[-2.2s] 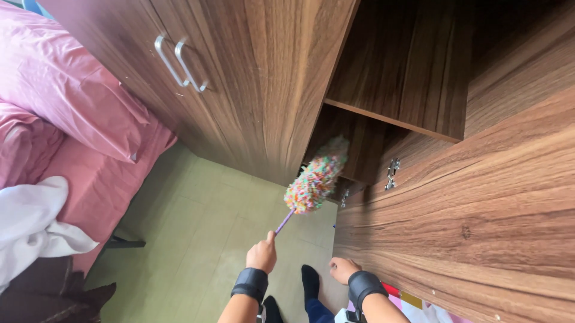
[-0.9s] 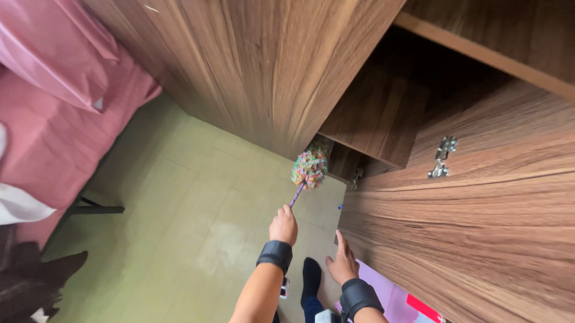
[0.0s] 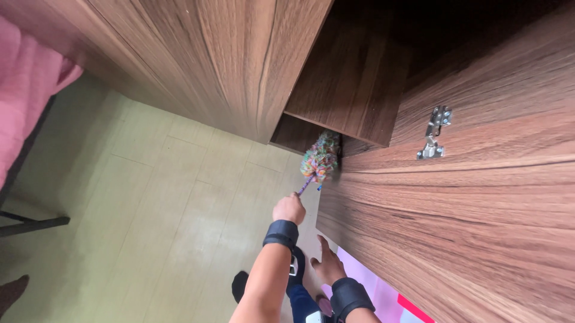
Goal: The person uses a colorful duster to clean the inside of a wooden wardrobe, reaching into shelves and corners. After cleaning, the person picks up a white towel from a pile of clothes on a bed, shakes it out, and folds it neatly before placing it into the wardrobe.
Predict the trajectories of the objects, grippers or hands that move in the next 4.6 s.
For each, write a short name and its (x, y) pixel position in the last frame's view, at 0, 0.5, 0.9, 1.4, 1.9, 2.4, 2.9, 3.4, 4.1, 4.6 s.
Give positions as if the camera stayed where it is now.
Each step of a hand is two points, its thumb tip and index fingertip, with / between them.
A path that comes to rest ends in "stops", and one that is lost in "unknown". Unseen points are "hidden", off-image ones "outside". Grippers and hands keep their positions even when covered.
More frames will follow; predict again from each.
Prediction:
colorful fluffy duster: (319, 162) (352, 167) (307, 154) (285, 154) (274, 159) (302, 214) (418, 275) hidden outside outside
left hand: (297, 199)/(296, 201) (310, 217)/(308, 213) (281, 213)/(279, 213) (261, 204)/(258, 205) (255, 202)/(256, 202) (264, 253)/(260, 253) outside outside (554, 47)/outside outside
right hand: (313, 261)/(322, 234) (313, 274)/(320, 245) (313, 284)/(318, 255) (310, 275)/(313, 250) (315, 259)/(317, 237) (314, 263)/(315, 251) (338, 278)/(337, 254) (382, 249)/(408, 194) (364, 199)/(392, 151) (401, 64)/(436, 4)

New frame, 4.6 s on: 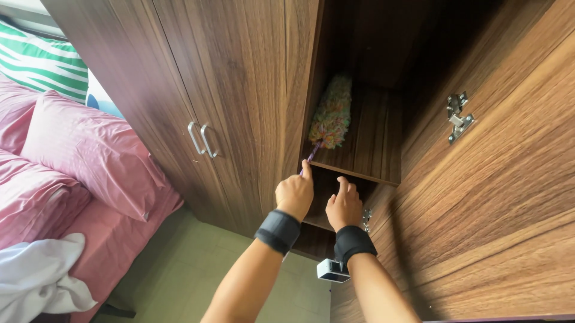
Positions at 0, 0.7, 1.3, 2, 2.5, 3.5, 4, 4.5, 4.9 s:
colorful fluffy duster: (329, 124) (377, 154) (431, 103) (428, 73) (379, 69) (271, 197) (258, 239) (277, 230) (295, 215)
left hand: (302, 179)/(300, 159) (319, 218)/(328, 187) (236, 259)/(270, 226) (322, 213)/(325, 185) (299, 209)/(299, 184) (198, 294)/(203, 278) (195, 315)/(204, 296) (213, 308)/(223, 283) (236, 292)/(246, 268)
right hand: (333, 197)/(340, 179) (338, 213)/(343, 189) (334, 154)/(333, 138) (342, 144)/(354, 107) (343, 153)/(350, 128) (329, 195)/(333, 162) (335, 222)/(341, 190) (337, 239)/(336, 206) (339, 241)/(341, 208)

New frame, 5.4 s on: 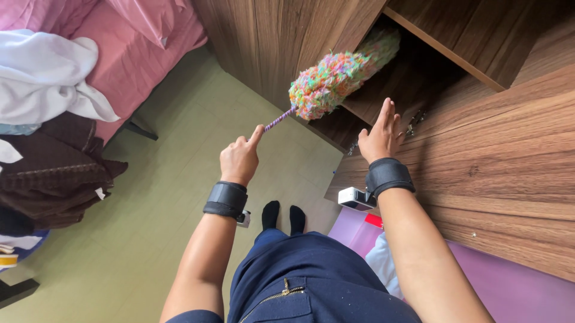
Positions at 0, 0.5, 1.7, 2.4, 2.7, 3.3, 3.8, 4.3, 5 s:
colorful fluffy duster: (327, 84) (304, 117) (240, 147) (321, 137) (317, 110) (339, 99) (327, 126) (376, 133) (368, 132)
left hand: (248, 146)/(260, 125) (243, 160)/(253, 143) (186, 184)/(188, 184) (245, 164)/(249, 161) (270, 151)/(266, 155) (295, 137)/(293, 135) (264, 144)/(259, 146) (295, 162)/(294, 157) (287, 154)/(287, 150)
right hand: (364, 131)/(390, 98) (357, 139)/(374, 111) (337, 151)/(339, 137) (342, 158)/(348, 140) (344, 160)/(350, 142) (344, 166)/(350, 147) (335, 171)/(338, 159) (333, 173)/(335, 161) (350, 166)/(359, 158)

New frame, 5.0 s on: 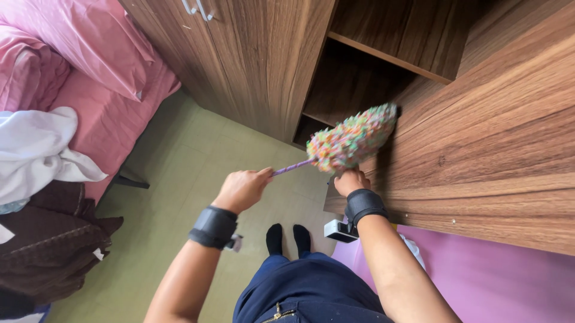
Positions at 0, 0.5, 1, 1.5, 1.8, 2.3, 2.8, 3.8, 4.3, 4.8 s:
colorful fluffy duster: (341, 144) (339, 104) (354, 26) (418, 58) (364, 118) (147, 169) (43, 171) outside (10, 40) (10, 20)
white towel: (38, 151) (38, 151) (38, 151) (38, 151) (38, 151) (38, 151) (38, 151) (38, 151) (38, 151) outside
left hand: (270, 179)/(270, 176) (222, 182)/(223, 165) (306, 121)/(314, 80) (338, 159)/(358, 122) (244, 210)/(270, 183) (113, 282)/(109, 282) (43, 300)/(32, 284) (31, 114)/(17, 96) (47, 82)/(22, 58) outside
right hand: (336, 178)/(344, 168) (341, 171)/(354, 151) (338, 172)/(347, 144) (317, 168)/(328, 149) (320, 166)/(326, 140) (263, 162)/(253, 135) (158, 176)/(150, 152) (100, 100)/(85, 75) (111, 90)/(96, 73) (73, 126)/(68, 118)

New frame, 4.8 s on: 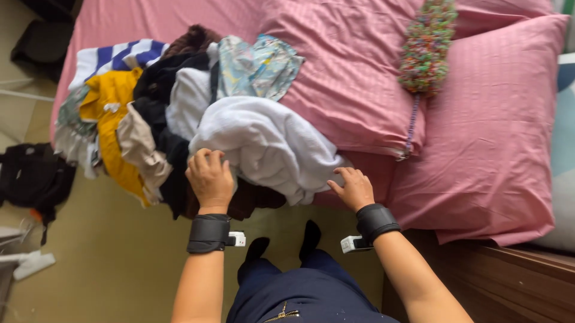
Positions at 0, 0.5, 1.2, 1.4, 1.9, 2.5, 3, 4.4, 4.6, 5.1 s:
white towel: (265, 144) (260, 150) (253, 148) (267, 151) (257, 192) (279, 272) outside outside outside outside
left hand: (229, 164)/(222, 156) (192, 177)/(188, 182) (220, 176)/(216, 171) (233, 195)/(229, 191) (225, 220)/(237, 211) (227, 278)/(235, 270) outside outside outside outside
right hand: (328, 184)/(335, 172) (262, 177)/(270, 166) (238, 188)/(248, 173) (258, 189)/(266, 177) (267, 250)/(272, 244) outside outside outside outside outside

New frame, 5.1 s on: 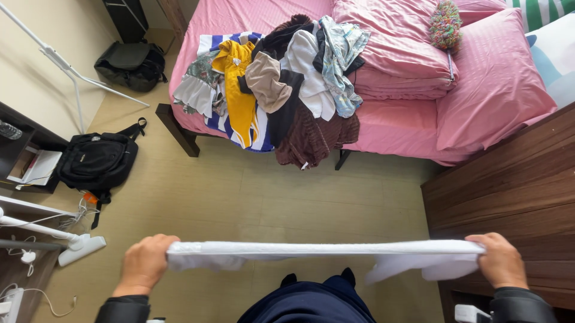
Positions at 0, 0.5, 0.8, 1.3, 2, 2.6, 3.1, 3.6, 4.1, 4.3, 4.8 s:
white towel: (322, 251) (305, 249) (295, 248) (312, 247) (295, 244) (266, 227) (259, 247) (238, 265) (251, 277) (257, 285) (273, 268)
left hand: (166, 245)/(176, 241) (110, 246)/(126, 234) (111, 244)/(128, 228) (279, 242)/(276, 218) (283, 251)/(272, 248) (223, 290)/(218, 289) (212, 309)/(223, 296) (222, 282)/(224, 287) (237, 273)/(239, 272) (242, 270)/(247, 266) (268, 253)/(272, 249)
right hand: (480, 249)/(464, 240) (485, 263)/(472, 248) (463, 251)/(451, 243) (343, 237)/(346, 230) (321, 222)/(317, 220) (325, 164)/(313, 158) (293, 176)/(273, 176) (260, 236)/(223, 239) (273, 250)/(245, 262) (277, 252)/(262, 266) (295, 249)/(296, 243)

